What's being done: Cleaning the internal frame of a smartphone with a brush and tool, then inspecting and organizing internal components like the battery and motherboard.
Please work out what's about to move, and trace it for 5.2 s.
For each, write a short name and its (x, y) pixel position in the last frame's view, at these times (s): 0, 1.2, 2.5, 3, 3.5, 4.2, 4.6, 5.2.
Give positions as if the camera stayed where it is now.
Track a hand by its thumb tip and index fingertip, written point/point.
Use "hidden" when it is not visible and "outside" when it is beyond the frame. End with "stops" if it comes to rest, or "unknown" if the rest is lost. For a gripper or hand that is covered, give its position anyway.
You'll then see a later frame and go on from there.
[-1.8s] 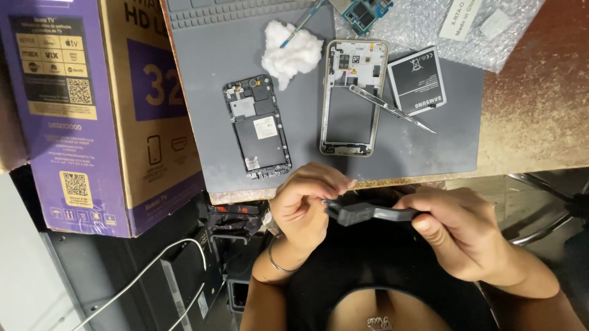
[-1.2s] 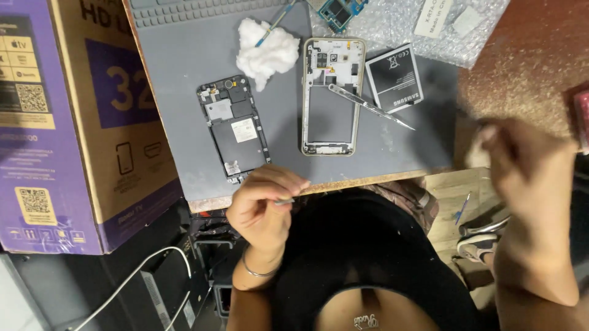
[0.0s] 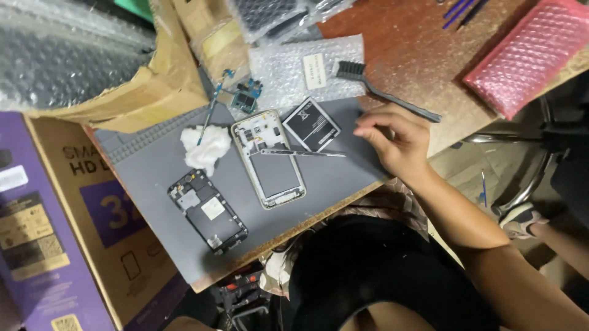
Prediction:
silver and white phone frame: (268, 159) (268, 159) (232, 133) (269, 120) (213, 99) (259, 91) (262, 83) (262, 103)
metal tweezers: (302, 153) (293, 146) hidden (327, 200) stops
right hand: (353, 128)/(358, 125) (309, 152)/(312, 147) (286, 174)/(270, 158) (268, 109)/(269, 128) (299, 89)/(306, 60) (309, 95)/(305, 69) (307, 92)/(305, 67) (314, 73)/(309, 42)

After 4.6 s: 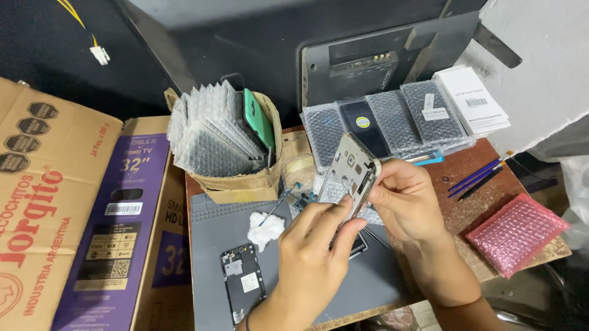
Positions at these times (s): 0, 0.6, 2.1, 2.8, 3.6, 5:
silver and white phone frame: (348, 186) (349, 193) (344, 232) (344, 227) (352, 233) (302, 285)
tiny phone side button: hidden (374, 181) (361, 219) (354, 215) (354, 217) (355, 245)
left hand: (361, 221)/(350, 200) (352, 215)/(345, 198) (320, 245)/(354, 224) (322, 234)/(350, 224) (328, 241)/(351, 224) (276, 274)/(280, 257)
right hand: (371, 194)/(372, 184) (379, 185)/(379, 174) (372, 226)/(366, 218) (370, 218)/(363, 218) (378, 220)/(364, 223) (355, 246)/(357, 243)

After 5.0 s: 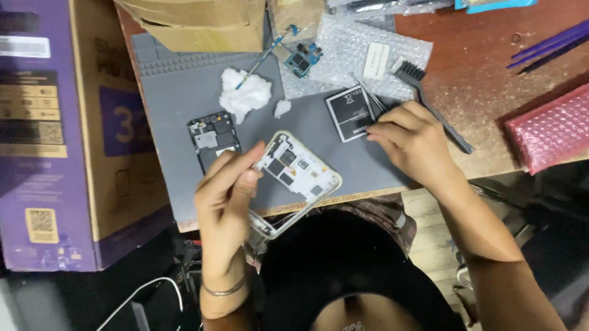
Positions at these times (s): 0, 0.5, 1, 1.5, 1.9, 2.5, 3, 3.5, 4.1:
black cleaning brush: (434, 110) (434, 110) (434, 110) (434, 110) (434, 110) (452, 103) (428, 107) (424, 103) (424, 103)
silver and white phone frame: (288, 184) (284, 174) (285, 175) (279, 163) (278, 175) (275, 188) (264, 194) (269, 187) (283, 202)
metal tweezers: (372, 96) (372, 96) (372, 96) (372, 96) (372, 96) (372, 96) (372, 96) (372, 100) (424, 191)
tiny phone side button: (367, 134) hidden hidden hidden hidden (351, 114) stops
left hand: (253, 170)/(259, 147) (266, 162)/(263, 131) (262, 163)/(261, 132) (253, 171)/(250, 142) (246, 177)/(258, 153) (255, 180)/(242, 145) (252, 175)/(249, 142) (240, 167)/(250, 188) (262, 177)/(268, 200)
right hand: (365, 134)/(369, 131) (367, 142)/(372, 137) (360, 169)/(368, 163) (354, 150)/(352, 154) (353, 110)/(353, 102) (446, 113)/(449, 109) (429, 109)/(427, 100) (385, 108)/(390, 100) (415, 192)/(404, 190)

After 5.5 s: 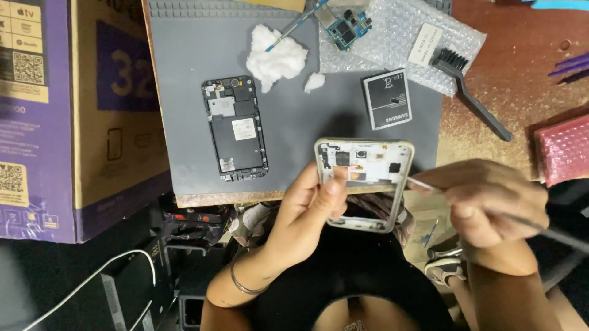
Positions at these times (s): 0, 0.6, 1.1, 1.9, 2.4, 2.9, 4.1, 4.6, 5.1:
black cleaning brush: (472, 99) (472, 99) (472, 99) (472, 99) (472, 99) (472, 99) (493, 188) (506, 179) (476, 189)
silver and white phone frame: (363, 186) (313, 182) (307, 180) (326, 192) (356, 189) (326, 163) (360, 213) (372, 210) (370, 217)
metal tweezers: (492, 210) (419, 154) (357, 215) (361, 217) (379, 243) (357, 233) (346, 116) stops
left hand: (334, 187)/(349, 182) (312, 199)/(336, 140) (331, 204)/(321, 145) (355, 214)/(317, 144) (378, 225)/(331, 145) (343, 215)/(315, 126) (359, 184)/(349, 195) (375, 188)/(359, 197) (372, 187)/(361, 195)
right hand: (465, 202)/(446, 198) (421, 156)/(412, 152) (344, 201)/(351, 189) (348, 219)/(351, 189) (361, 223)/(364, 195) (351, 218)/(352, 215) (436, 242)/(475, 183) (439, 242)/(479, 182) (430, 243)/(471, 211)

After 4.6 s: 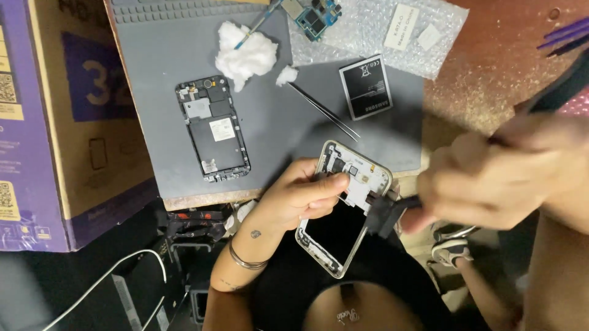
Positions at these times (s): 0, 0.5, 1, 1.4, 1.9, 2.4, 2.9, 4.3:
black cleaning brush: (465, 175) (438, 185) (520, 182) (535, 174) (535, 175) (523, 180) (518, 168) (524, 183)
silver and white phone frame: (344, 208) (344, 214) (390, 224) (401, 236) (389, 251) (387, 254) (377, 263) (381, 259)
left hand: (346, 185)/(332, 195) (344, 184)/(335, 192) (372, 226)/(351, 228) (376, 252)/(385, 222) (380, 263)/(382, 235) (373, 255)/(375, 250) (369, 261)/(374, 245) (368, 255)/(372, 244)
right hand: (403, 239)/(443, 177) (395, 241)/(437, 206) (579, 162)/outside outside (504, 179)/(511, 158) (487, 187)/(496, 166) (481, 191)/(492, 164) (499, 195)/(504, 173)

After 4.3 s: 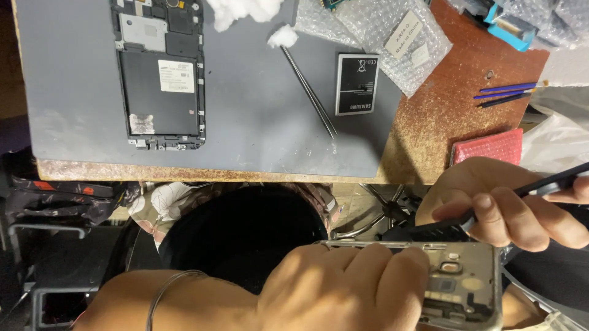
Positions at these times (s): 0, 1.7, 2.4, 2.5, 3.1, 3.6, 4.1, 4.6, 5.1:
black cleaning brush: (492, 206) (540, 131) (494, 140) (493, 124) (465, 106) stops
silver and white phone frame: (419, 283) (355, 240) (336, 262) (324, 261) (287, 208) (449, 162) (484, 59) (99, 110) (424, 79)
left hand: (402, 278)/(403, 264) (349, 241)/(343, 236) (334, 317)/(324, 244) (327, 313)/(308, 251) (277, 200)/(287, 181) (440, 106)/(385, 167) unknown
right hand: (466, 213)/(482, 195) (566, 147)/(534, 124) (462, 146)/(465, 141) (481, 103)/(480, 103) (374, 101)/(379, 89) outside unknown

